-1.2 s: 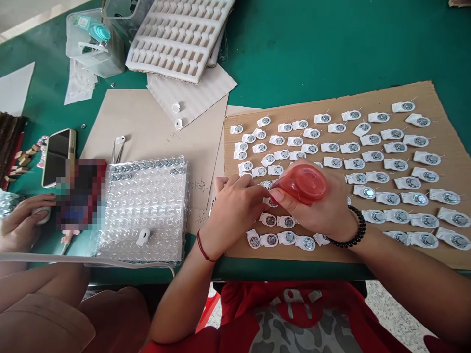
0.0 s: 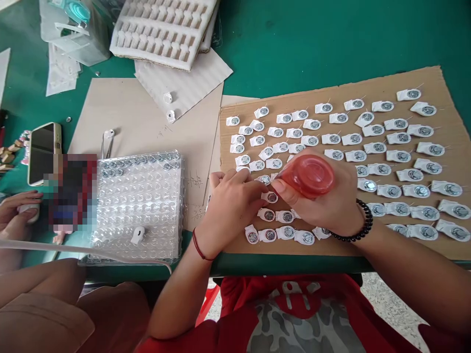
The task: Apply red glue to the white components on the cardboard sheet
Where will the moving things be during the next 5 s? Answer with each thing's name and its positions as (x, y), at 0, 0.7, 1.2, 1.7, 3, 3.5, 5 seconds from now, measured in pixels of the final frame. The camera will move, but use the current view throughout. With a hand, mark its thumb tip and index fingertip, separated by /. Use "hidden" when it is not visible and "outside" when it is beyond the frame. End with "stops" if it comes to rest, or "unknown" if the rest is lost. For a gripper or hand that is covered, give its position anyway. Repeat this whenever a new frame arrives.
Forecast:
red glue squeeze bottle: (306, 176) (325, 169) (304, 180) (303, 180) (305, 177) (306, 177) (309, 174)
right hand: (267, 186)/(286, 178) (281, 177)/(294, 177) (267, 188)/(281, 185) (265, 191)/(281, 185) (267, 186)/(283, 181) (267, 187)/(283, 181) (274, 180)/(280, 172)

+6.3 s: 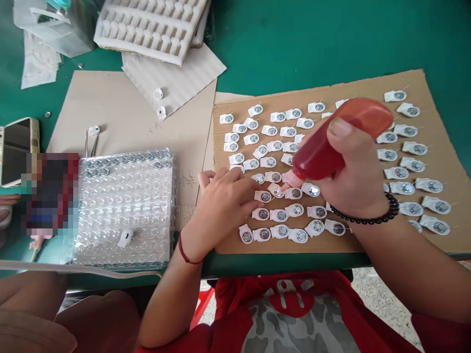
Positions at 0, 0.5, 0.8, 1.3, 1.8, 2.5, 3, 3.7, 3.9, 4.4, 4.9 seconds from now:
red glue squeeze bottle: (339, 140) (307, 157) (297, 163) (292, 167) (291, 169) (291, 171) (290, 168) (290, 169) (291, 167) (297, 163) (298, 163)
left hand: (256, 197)/(257, 192) (247, 182)/(252, 179) stops
right hand: (319, 129)/(316, 145) (279, 161)/(283, 157) (266, 170)/(276, 163) (260, 174)/(272, 167) (259, 180)/(271, 169) (256, 181)/(269, 169) (255, 182)/(269, 166) (254, 185)/(268, 167) (256, 180)/(270, 163) (261, 171)/(275, 161) (262, 172)/(277, 161)

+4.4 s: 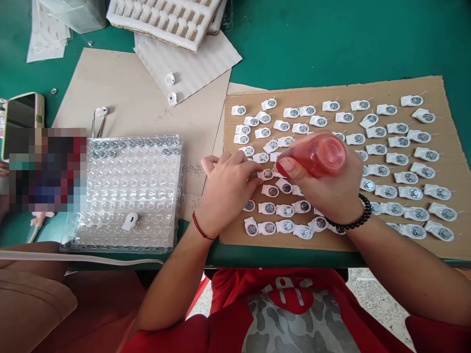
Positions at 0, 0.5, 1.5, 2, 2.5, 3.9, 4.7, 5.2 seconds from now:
right hand: (276, 162)/(290, 153) (277, 163)/(292, 153) (273, 171)/(286, 159) (274, 170)/(287, 161) (276, 165)/(287, 160) (280, 162)/(294, 156) stops

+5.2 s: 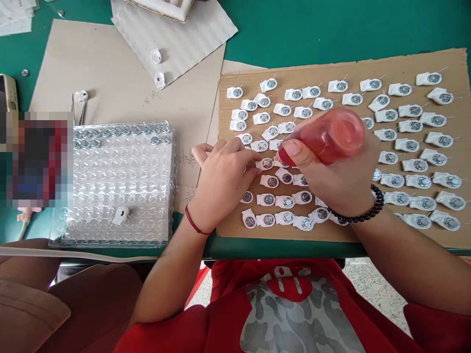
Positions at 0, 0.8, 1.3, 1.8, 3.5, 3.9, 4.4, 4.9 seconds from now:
red glue squeeze bottle: (325, 138) (416, 99) outside hidden hidden hidden outside outside
left hand: (254, 165)/(259, 163) (255, 161)/(261, 157) (242, 178)/(267, 162) (259, 168)/(261, 172) unknown
right hand: (279, 149)/(296, 138) (390, 86)/(383, 103) unknown

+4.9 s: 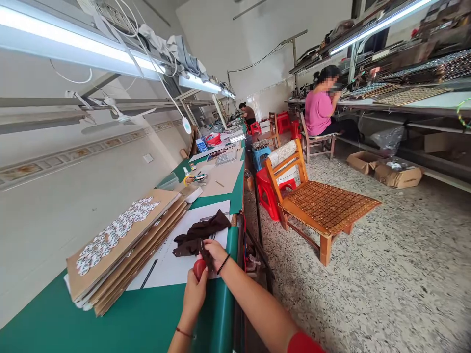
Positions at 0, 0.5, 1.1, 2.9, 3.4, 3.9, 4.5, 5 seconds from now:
red glue squeeze bottle: (199, 269) (200, 280) hidden hidden outside outside outside outside
dark brown cloth: (202, 235) (202, 237) (205, 258) hidden outside stops
left hand: (207, 266)/(202, 272) (206, 276)/(201, 282) unknown
right hand: (198, 238)/(196, 240) (203, 235)/(202, 236) (193, 292)/(194, 284) unknown

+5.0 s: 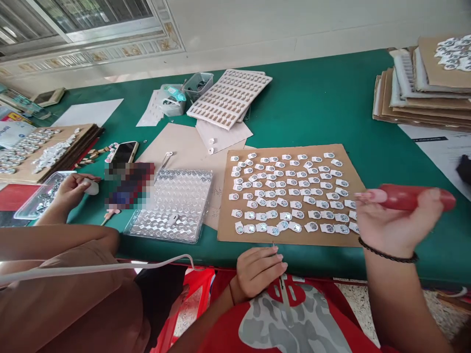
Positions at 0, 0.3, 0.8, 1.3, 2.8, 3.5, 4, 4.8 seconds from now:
red glue squeeze bottle: (412, 198) (325, 188) (307, 195) (297, 202) (286, 211) stops
metal tweezers: (283, 286) (281, 279) (277, 262) (276, 259) stops
left hand: (279, 274)/(286, 269) (276, 263)/(283, 260) (277, 258)/(283, 252) stops
right hand: (434, 192)/(398, 199) (335, 180)/(319, 188) (308, 189)/(300, 191) (288, 200)/(286, 200) (271, 215)/(277, 214) stops

